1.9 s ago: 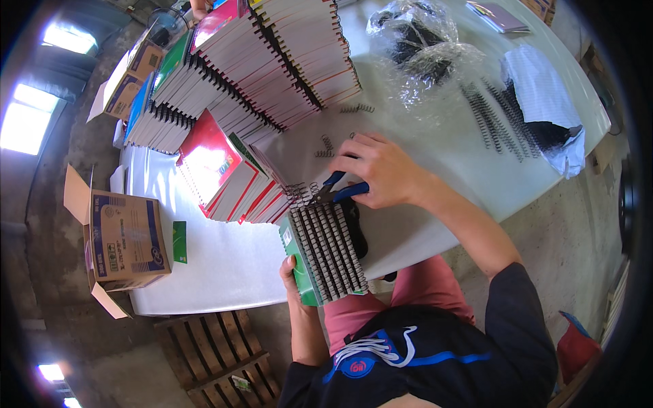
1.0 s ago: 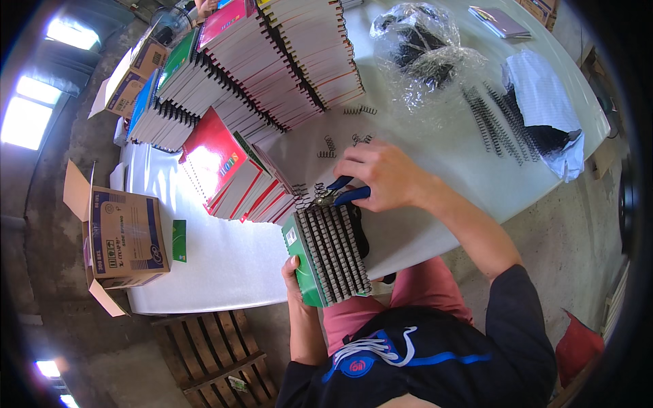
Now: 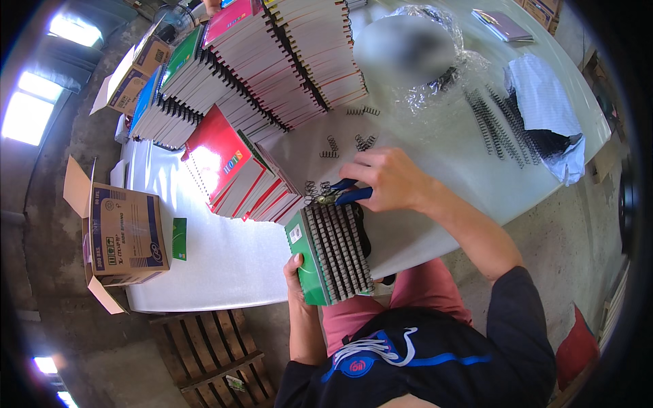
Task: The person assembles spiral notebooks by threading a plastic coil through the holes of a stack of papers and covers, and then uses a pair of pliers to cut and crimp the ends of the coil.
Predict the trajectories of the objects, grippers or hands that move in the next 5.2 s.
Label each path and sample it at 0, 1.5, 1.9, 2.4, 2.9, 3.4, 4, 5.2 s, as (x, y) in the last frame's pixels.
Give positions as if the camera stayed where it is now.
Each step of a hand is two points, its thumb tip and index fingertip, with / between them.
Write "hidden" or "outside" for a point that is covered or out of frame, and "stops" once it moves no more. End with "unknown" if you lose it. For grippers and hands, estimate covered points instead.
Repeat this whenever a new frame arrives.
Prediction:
stack of green spiral notebooks: (329, 253) (324, 267) (311, 320) (317, 329) (325, 331) (350, 353) (301, 300) (287, 298)
blue-handled pliers: (343, 193) (405, 185) (405, 185) (415, 182) (399, 251) (391, 298) (382, 274) (367, 293)
left hand: (297, 257)/(316, 234) (290, 273)/(312, 250) (286, 304)/(324, 269) (293, 314)/(327, 284) (292, 326)/(322, 307) (332, 317)/(358, 286) (290, 334)/(307, 281) (257, 314)/(280, 280)
right hand: (356, 197)/(348, 178) (335, 142)/(347, 134) (406, 210)/(396, 169) (415, 208)/(411, 175) (370, 323)/(351, 290) (378, 352)/(350, 326) (326, 341)/(341, 286) (363, 321)/(324, 325)

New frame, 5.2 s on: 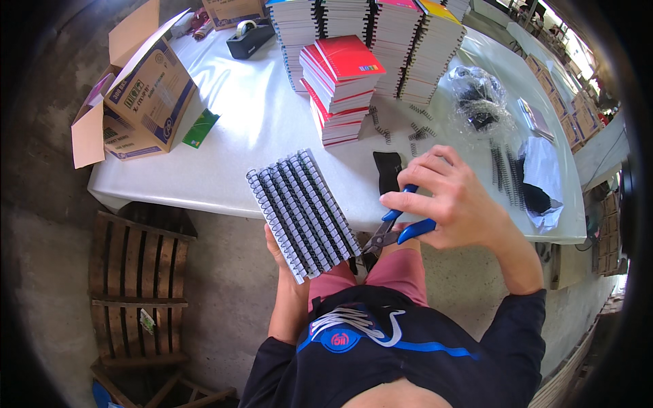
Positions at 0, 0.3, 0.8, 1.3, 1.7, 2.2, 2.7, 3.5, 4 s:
blue-handled pliers: (395, 226) (394, 227) (402, 245) (380, 233) (406, 246) (380, 227) (394, 233) (387, 243) (368, 238)
left hand: (266, 218)/(302, 198) (266, 218)/(300, 196) (262, 232)/(295, 197) (279, 210)/(292, 201) (270, 242)/(304, 197) (257, 230)/(290, 184) (270, 230)/(300, 189) (264, 228)/(297, 190) (258, 225)/(292, 185)
right hand: (413, 225)/(395, 204) (412, 226)/(394, 205) (415, 265)/(417, 257) (393, 225)/(378, 204) (427, 263)/(435, 247) (396, 227)/(378, 203) (414, 240)/(415, 209) (406, 251)/(408, 221) (385, 234)/(376, 211)

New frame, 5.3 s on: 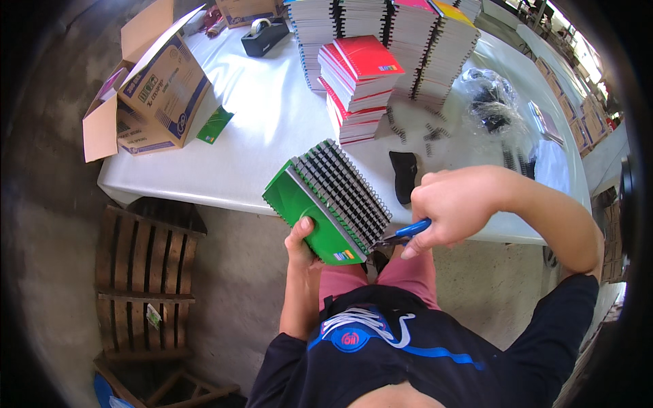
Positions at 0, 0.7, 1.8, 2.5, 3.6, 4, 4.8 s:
stack of green spiral notebooks: (328, 204) (350, 168) outside (427, 11) outside stops
blue-handled pliers: (405, 233) (452, 191) (462, 192) stops
left hand: (304, 218)/(322, 182) (322, 170)/(348, 153) outside outside outside (340, 7)/outside (282, 86)/(264, 75)
right hand: (415, 259)/(451, 241) (436, 203)/(454, 154) outside outside outside outside (458, 97)/(453, 87)

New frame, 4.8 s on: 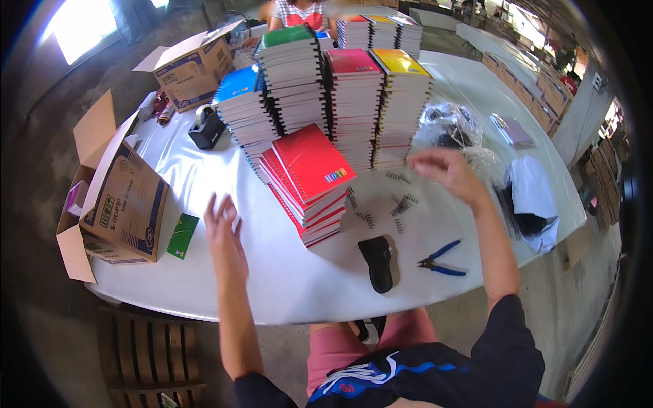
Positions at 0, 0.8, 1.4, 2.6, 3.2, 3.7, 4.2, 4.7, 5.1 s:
bunch of short coil offcuts: (386, 208) (360, 202) (405, 202) hidden hidden hidden hidden hidden hidden
left hand: (232, 211)/(214, 192) (327, 280)/(301, 260) (328, 281)/(317, 265) (409, 189)/(389, 165) (403, 196)/(393, 189) (392, 199)/(388, 192) (440, 146)/(433, 151) (527, 227)/(506, 161) outside/(519, 346)
right hand: (419, 170)/(412, 156) (339, 216)/(340, 187) (397, 197)/(401, 195) (486, 183)/(487, 177) (431, 231)/(431, 219) (471, 189)/(470, 171) (478, 195)/(472, 184) (486, 190)/(482, 169) (324, 160)/(338, 140)

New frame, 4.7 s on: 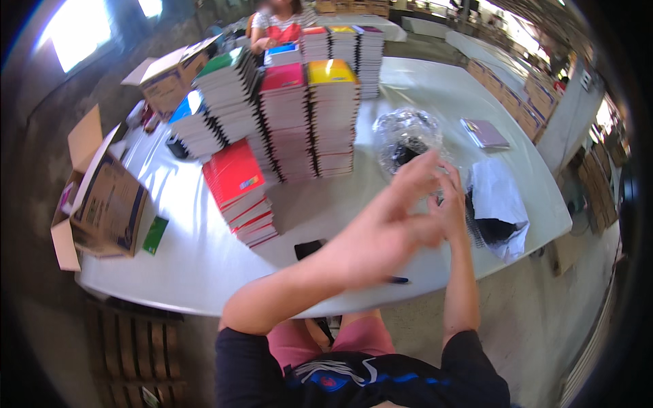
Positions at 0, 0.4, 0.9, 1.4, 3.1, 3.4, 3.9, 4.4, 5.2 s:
black rubber pad: (309, 250) (309, 250) (309, 250) (309, 250) (309, 250) (309, 250) (309, 250) (324, 254) (285, 283)
red notebook: (237, 170) (237, 170) (256, 153) (249, 259) (261, 286) (263, 282) (270, 289) (271, 292) (270, 285)
black spiral coil: hidden hidden hidden hidden (306, 280) (306, 280) (323, 298) (324, 306) (312, 302)
left hand: (439, 233)/(431, 159) outside/(363, 370) (265, 195)/(239, 169) (221, 262)/(224, 255) (294, 283)/(271, 277) (298, 283)/(272, 275) (298, 291)/(271, 275) (298, 296)/(267, 285) (291, 290)/(263, 277)
right hand: (435, 193)/(427, 171) (251, 165)/(274, 147) (265, 161)/(274, 142) (278, 282)/(279, 246) (300, 284)/(293, 274) (302, 283)/(295, 275) (314, 282)/(306, 264) (334, 268)/(327, 256) (307, 287)/(293, 283)

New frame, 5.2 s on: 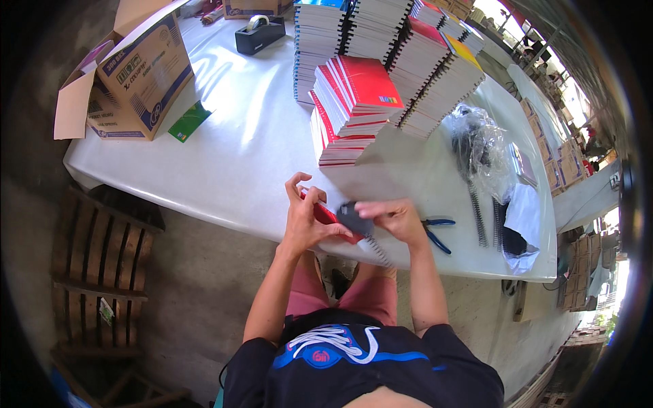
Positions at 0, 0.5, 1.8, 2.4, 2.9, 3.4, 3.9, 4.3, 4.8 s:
blue-handled pliers: (436, 231) (436, 231) (436, 231) (394, 237) (361, 240) (360, 259) (405, 228) (411, 224) (411, 224)
black rubber pad: (355, 218) (367, 219) (379, 185) stops
red notebook: (331, 216) (337, 228) (344, 223) (337, 217) (330, 200) (326, 198) (258, 186) (235, 183) (236, 185)
red notebook: (369, 83) (369, 83) (369, 83) (369, 83) (369, 83) (369, 83) (369, 83) (369, 83) (377, 72)
black spiral coil: (373, 246) (367, 240) (350, 214) (346, 210) (344, 196) (342, 196) (237, 180) (217, 176) (220, 178)
left hand: (345, 229)/(321, 206) (347, 238)/(317, 199) (327, 207)/(319, 203) (327, 213)/(316, 213) (333, 223)/(326, 214) (337, 225)/(326, 219) (244, 199)/(222, 190) (240, 210)/(240, 192) (264, 186)/(237, 155)
right hand: (370, 229)/(362, 220) (367, 223)/(359, 216) (423, 228)/(430, 189) (389, 248)/(398, 215) (355, 263)/(359, 231) (356, 277)/(350, 251) (397, 239)/(405, 219) (402, 95)/(403, 95) (382, 105)/(392, 100)

